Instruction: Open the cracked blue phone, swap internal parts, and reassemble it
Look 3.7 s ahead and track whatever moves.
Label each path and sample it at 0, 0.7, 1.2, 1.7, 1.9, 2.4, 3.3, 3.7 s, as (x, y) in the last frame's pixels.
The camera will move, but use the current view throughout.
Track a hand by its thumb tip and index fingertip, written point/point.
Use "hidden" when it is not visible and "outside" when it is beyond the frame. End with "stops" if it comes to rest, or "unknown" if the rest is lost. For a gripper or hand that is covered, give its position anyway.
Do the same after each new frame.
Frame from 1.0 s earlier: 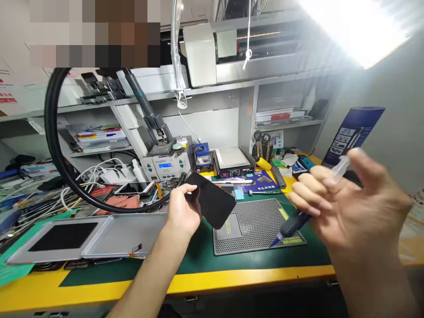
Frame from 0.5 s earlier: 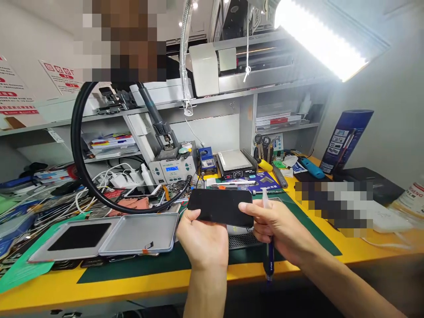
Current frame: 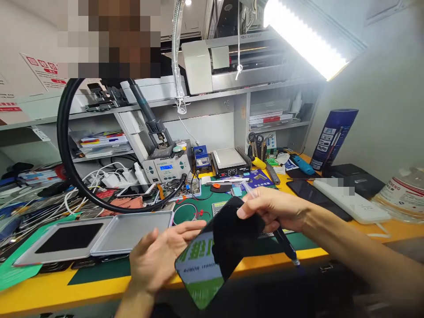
phone with black screen: (217, 253) (223, 236) (234, 232) (240, 231) stops
glue syringe with blue tip: (273, 226) (278, 183) (271, 184) (265, 185) (263, 185) (264, 186) (259, 187) (266, 193)
left hand: (166, 233)/(206, 227) (235, 222)/(232, 221) (241, 226)/(232, 228) (241, 232)/(234, 235) (241, 235)/(232, 237) (241, 231)/(234, 235) (243, 234)/(230, 232) (243, 235)/(229, 231)
right hand: (235, 208)/(256, 210) (263, 137)/(259, 175) unknown

